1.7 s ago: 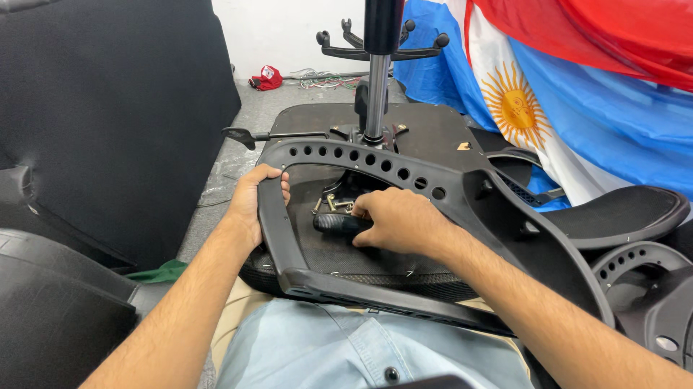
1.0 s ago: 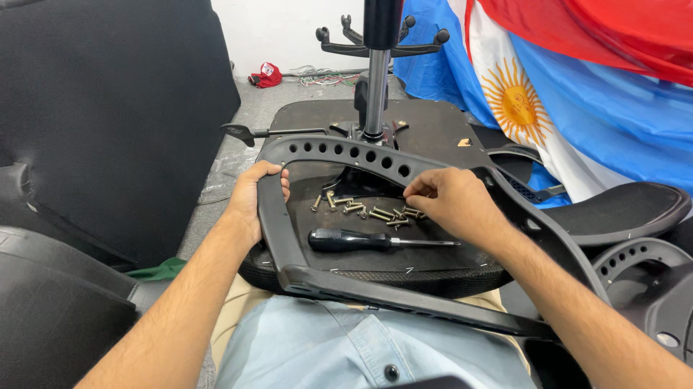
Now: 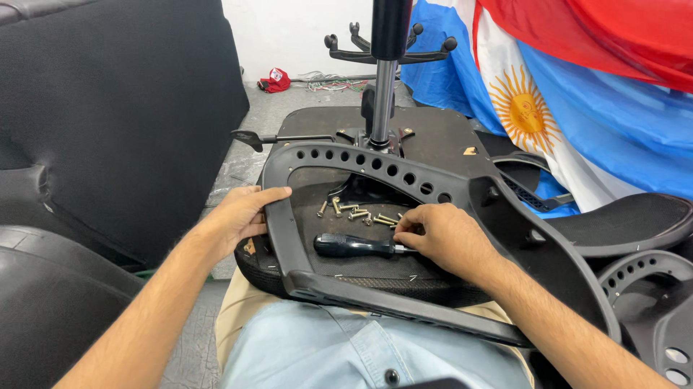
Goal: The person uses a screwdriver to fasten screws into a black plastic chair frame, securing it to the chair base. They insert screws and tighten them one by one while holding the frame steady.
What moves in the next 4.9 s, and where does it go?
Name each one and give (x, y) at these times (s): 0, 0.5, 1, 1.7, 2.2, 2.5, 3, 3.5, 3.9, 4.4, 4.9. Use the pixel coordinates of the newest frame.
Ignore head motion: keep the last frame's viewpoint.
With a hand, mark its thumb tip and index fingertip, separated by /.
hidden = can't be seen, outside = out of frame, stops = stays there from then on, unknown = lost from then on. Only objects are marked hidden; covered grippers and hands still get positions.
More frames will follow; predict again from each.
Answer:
black-handled screwdriver: (381, 247) (381, 247) (381, 247) (381, 247) (381, 247) (381, 247) (381, 247) (381, 247) (381, 247) (381, 247) (361, 235)
black plastic chair frame with holes: (444, 188) (443, 187) (444, 188) (446, 187) (444, 189) (445, 190) (447, 192) (447, 193) (446, 190) (453, 182) (458, 174)
small silver screw: hidden hidden (395, 228) (294, 212) hidden hidden hidden hidden hidden (293, 217) (291, 217)
left hand: (286, 191)/(285, 199) (285, 206)/(286, 212) (286, 215)/(282, 216) (289, 208)/(287, 216) (287, 209)/(290, 216) (287, 208)/(287, 217) (289, 208)/(287, 217) (287, 209)/(288, 215) (286, 208)/(287, 212) (289, 215)/(287, 213) (282, 212)/(279, 213)
right hand: (399, 238)/(403, 232) (400, 238)/(403, 233) (400, 232)/(403, 228) (298, 216)/(303, 212) (292, 225)/(299, 218) (294, 225)/(298, 219) (296, 221)/(302, 220) (293, 216)/(297, 222) (292, 219)/(299, 222) (297, 217)/(304, 218) (313, 233)/(316, 217)

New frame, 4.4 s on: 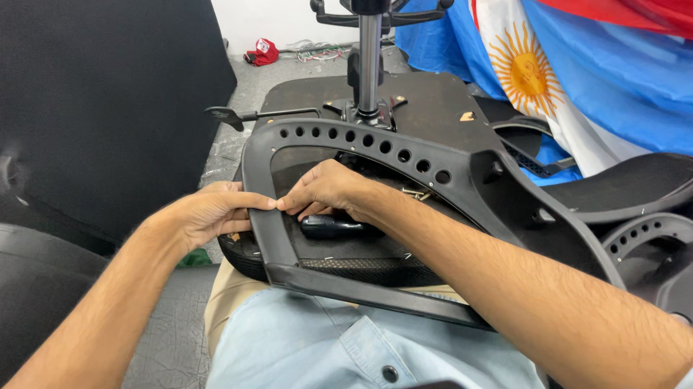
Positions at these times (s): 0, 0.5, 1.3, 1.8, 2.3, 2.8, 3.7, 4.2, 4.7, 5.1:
black-handled screwdriver: (362, 228) (354, 233) (433, 182) (428, 199) (380, 139) (380, 145) (389, 148) (384, 142) (372, 137) (367, 138)
black plastic chair frame with holes: (443, 166) (448, 159) (431, 147) (444, 153) (478, 177) (482, 176) (482, 174) (480, 175) (479, 173) (475, 164)
small silver screw: (277, 205) (275, 206) (274, 211) (294, 205) (322, 206) (330, 204) (332, 201) (331, 201) (331, 202) (320, 203)
left hand: (273, 203)/(271, 201) (266, 200)/(263, 201) (263, 206)/(265, 204) (287, 199)/(282, 187) (316, 202)/(313, 196) (325, 200)/(323, 194) (325, 198)/(322, 190) (325, 196)/(320, 192) (325, 193)/(322, 192) (316, 174)/(306, 180)
right hand: (282, 206)/(290, 206) (299, 223)/(302, 205) (422, 171)/(421, 191) (409, 205)/(402, 178) (371, 157)/(381, 118) (372, 158)/(383, 128) (383, 160)/(395, 132) (374, 152)/(389, 130) (361, 155)/(370, 120) (356, 163)/(360, 135)

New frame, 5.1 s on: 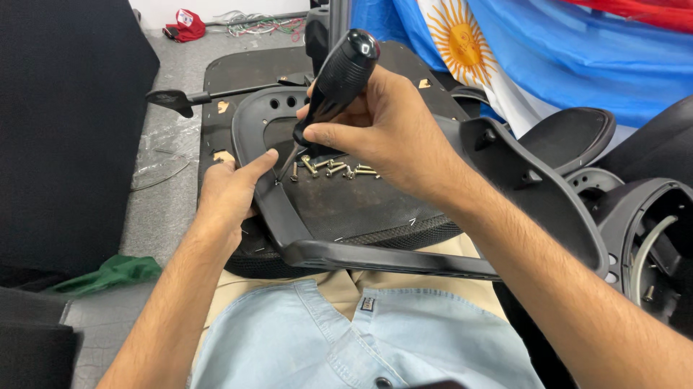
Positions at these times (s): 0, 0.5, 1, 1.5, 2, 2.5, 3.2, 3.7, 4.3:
black-handled screwdriver: (322, 107) (319, 103) (323, 108) (315, 104) (310, 106) (305, 108) (305, 101) stops
left hand: (270, 154)/(260, 162) (269, 153)/(258, 170) (271, 155)/(258, 172) (272, 156)/(258, 173) (275, 155)/(256, 173) (273, 157)/(259, 175) (272, 153)/(264, 169) (276, 155)/(263, 179) (273, 143)/(243, 163)
right hand: (312, 134)/(313, 101) (300, 127)/(305, 95) (297, 133)/(317, 116) (303, 133)/(298, 110) (293, 135)/(285, 106) (288, 138)/(299, 120) (296, 128)/(288, 104) (285, 140)/(289, 116) (295, 131)/(283, 103)

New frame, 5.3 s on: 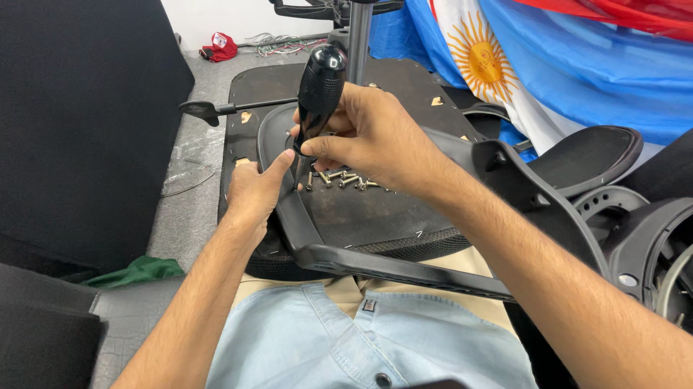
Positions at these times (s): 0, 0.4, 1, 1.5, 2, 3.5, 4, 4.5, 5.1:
black-handled screwdriver: (314, 117) (310, 119) (315, 119) (302, 116) (307, 116) (304, 116) (315, 119) (330, 123) (336, 121)
left hand: (289, 153)/(273, 171) (287, 155)/(274, 188) (287, 154)/(279, 182) (285, 153)/(284, 182) (286, 153)/(280, 185) (286, 152)/(278, 185) (284, 152)/(275, 179) (280, 148)/(270, 178) (280, 149)/(276, 178)
right hand: (308, 146)/(304, 125) (304, 146)/(294, 110) (309, 149)/(297, 119) (299, 144)/(295, 118) (299, 143)/(289, 107) (297, 148)/(287, 112) (308, 149)/(294, 122) (319, 158)/(303, 135) (318, 153)/(324, 135)

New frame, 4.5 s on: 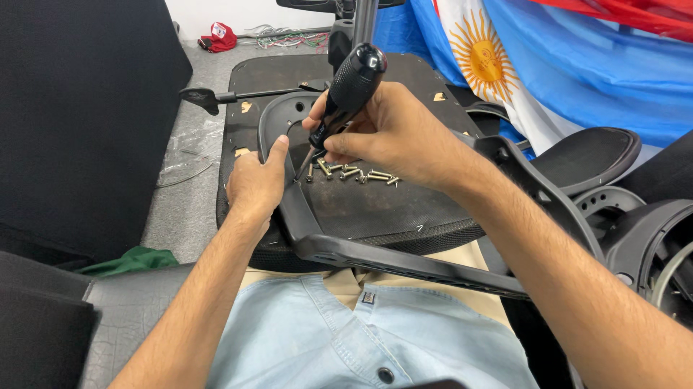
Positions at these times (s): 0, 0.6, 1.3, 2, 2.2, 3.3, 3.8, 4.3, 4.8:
black-handled screwdriver: (338, 112) (343, 111) (341, 113) (341, 114) (342, 116) (323, 107) (322, 112) (325, 113) (309, 121)
left hand: (283, 138)/(271, 169) (282, 139)/(277, 169) (281, 142)/(277, 174) (285, 142)/(277, 172) (284, 143)/(279, 173) (284, 145)/(281, 177) (286, 143)/(276, 182) stops
right hand: (325, 148)/(310, 124) (324, 142)/(330, 125) (323, 141)/(337, 121) (326, 141)/(326, 122) (321, 144)/(330, 129) (317, 134)/(309, 108) (304, 143)/(304, 111) (319, 141)/(306, 114) (296, 154)/(303, 127)

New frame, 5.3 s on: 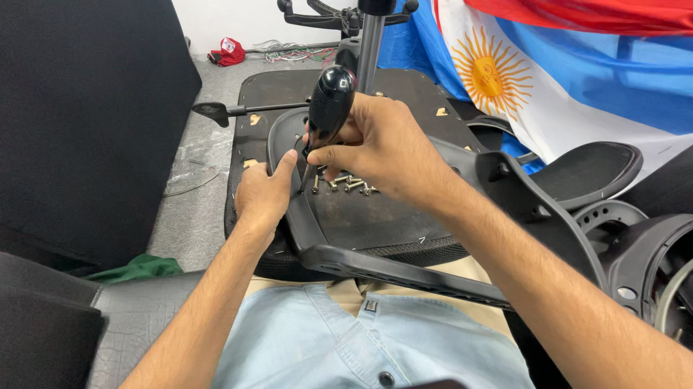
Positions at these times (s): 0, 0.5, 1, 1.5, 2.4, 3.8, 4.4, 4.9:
black-handled screwdriver: (322, 129) (341, 128) (331, 125) (336, 137) (337, 129) (333, 129) (334, 140) (333, 136)
right hand: (317, 158)/(320, 141) (323, 155)/(321, 131) (325, 154)/(313, 130) (329, 170)/(315, 152) (334, 154)/(318, 132) (328, 157)/(314, 134) (319, 170)/(325, 151) (324, 165)/(320, 143)

